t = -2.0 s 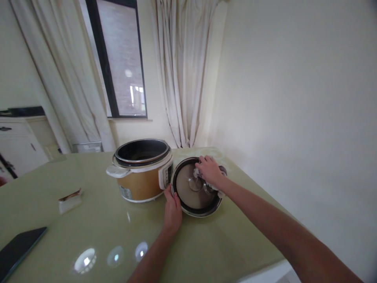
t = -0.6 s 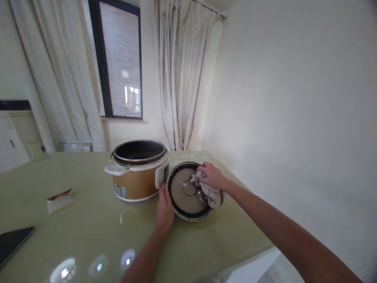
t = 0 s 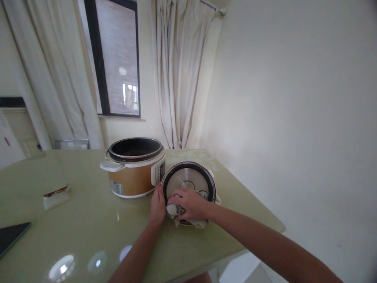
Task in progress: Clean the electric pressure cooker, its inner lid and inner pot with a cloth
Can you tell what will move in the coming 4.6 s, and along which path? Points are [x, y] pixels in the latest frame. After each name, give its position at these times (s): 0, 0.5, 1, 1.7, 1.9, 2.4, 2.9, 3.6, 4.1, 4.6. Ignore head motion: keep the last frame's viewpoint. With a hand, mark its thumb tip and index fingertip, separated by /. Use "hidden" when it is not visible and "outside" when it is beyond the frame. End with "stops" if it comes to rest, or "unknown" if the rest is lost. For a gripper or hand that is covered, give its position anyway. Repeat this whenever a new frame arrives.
round pressure cooker lid: [189, 193] [185, 188] [187, 190] [187, 188] [185, 185] [185, 183] [185, 183] [184, 182] stops
patterned beige cloth: [183, 214] [191, 182] [193, 199] [199, 196] [189, 190] [197, 187] [187, 186] [191, 185] [189, 182] [192, 188]
right hand: [177, 218]/[168, 204] [181, 170]/[177, 168] [186, 202]/[183, 192] [191, 194]/[188, 187] [180, 198]/[174, 191] [189, 179]/[187, 172] [175, 189]/[171, 182] [185, 191]/[179, 184] [181, 173]/[179, 165] [185, 188]/[180, 179]

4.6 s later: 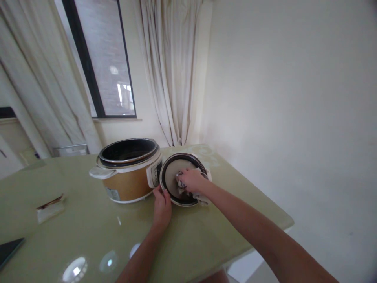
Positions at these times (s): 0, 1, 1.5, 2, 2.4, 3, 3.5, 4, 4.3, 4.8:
round pressure cooker lid: [184, 179] [184, 178] [185, 179] [185, 181] [189, 184] [191, 188] [189, 188] stops
patterned beige cloth: [193, 187] [196, 184] [185, 170] [200, 179] [199, 196] [180, 181] [208, 192] [186, 213] [181, 180] [200, 191]
right hand: [185, 188]/[179, 178] [188, 175]/[184, 167] [166, 178]/[164, 177] [192, 170]/[189, 162] [205, 204]/[192, 191] [169, 176]/[165, 175] [205, 186]/[200, 177] [175, 215]/[170, 202] [168, 176]/[165, 175] [193, 186]/[191, 178]

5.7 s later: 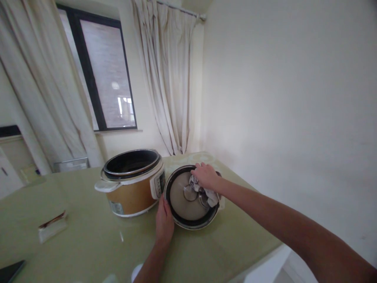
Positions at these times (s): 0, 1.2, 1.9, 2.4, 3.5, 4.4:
patterned beige cloth: [204, 191] [203, 187] [184, 232] [187, 195] [207, 194] [189, 190]
left hand: [166, 200]/[166, 192] [165, 200]/[167, 193] [163, 199]/[168, 197] [163, 201]/[168, 196] [206, 195]/[211, 181] [189, 194]/[192, 183]
right hand: [197, 178]/[193, 174] [197, 176]/[192, 170] [185, 244]/[177, 231] [179, 196]/[177, 168] [214, 185]/[206, 184] [211, 187]/[207, 182]

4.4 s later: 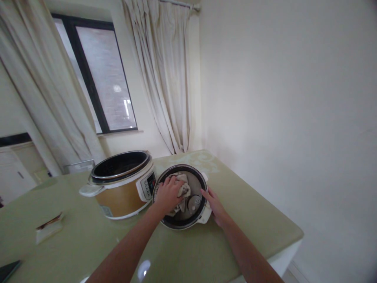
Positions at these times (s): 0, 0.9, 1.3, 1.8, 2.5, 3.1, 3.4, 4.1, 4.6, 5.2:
patterned beige cloth: [180, 193] [183, 205] [178, 190] [195, 198] [173, 200] [194, 186] [188, 202] [189, 181] [193, 196] [177, 196]
left hand: [180, 197]/[183, 184] [181, 214]/[185, 204] [174, 184]/[174, 175] [196, 189]/[195, 192] [165, 193]/[166, 184] [192, 176]/[191, 177] [185, 198]/[188, 192] [182, 175]/[178, 172] [193, 196]/[192, 192] [166, 193]/[175, 183]

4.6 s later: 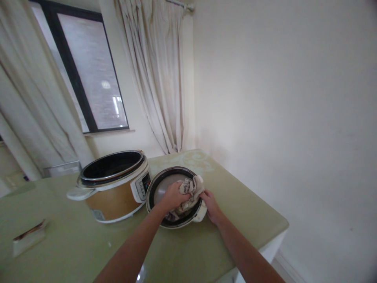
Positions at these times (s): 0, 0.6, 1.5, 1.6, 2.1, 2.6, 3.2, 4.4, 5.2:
patterned beige cloth: [188, 195] [173, 195] [186, 202] [186, 202] [171, 208] [191, 186] [171, 215] [189, 196] [165, 206]
left hand: [189, 195]/[188, 190] [162, 193]/[171, 183] [181, 208]/[190, 196] [181, 209]/[189, 197] [163, 203]/[173, 196] [187, 187]/[188, 176] [164, 220]/[168, 209] [192, 193]/[189, 184] [163, 205]/[165, 191]

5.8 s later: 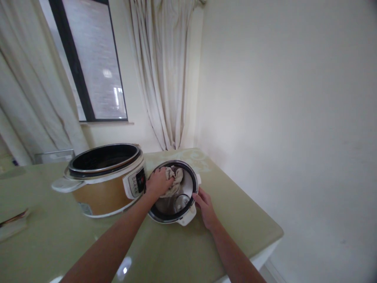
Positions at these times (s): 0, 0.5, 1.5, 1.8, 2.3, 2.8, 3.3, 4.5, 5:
round pressure cooker lid: [172, 192] [171, 192] [171, 194] [171, 193] [171, 194] [172, 193] [170, 194] [183, 188] hidden
patterned beige cloth: [173, 180] [180, 198] [184, 181] [182, 196] [176, 208] [161, 205] [181, 181] [142, 211] [146, 211]
left hand: [172, 178]/[167, 172] [181, 198]/[179, 195] [186, 172]/[183, 168] [189, 187]/[188, 188] [174, 209]/[176, 197] [156, 201]/[163, 192] [182, 174]/[180, 172] [132, 215]/[134, 202] [136, 213]/[137, 199]
right hand: [192, 193]/[188, 188] [193, 191]/[188, 190] [192, 195]/[187, 193] [190, 198]/[187, 190] [192, 195]/[188, 193] [192, 194]/[188, 191] [192, 195]/[187, 192] [204, 188]/[202, 189] unknown

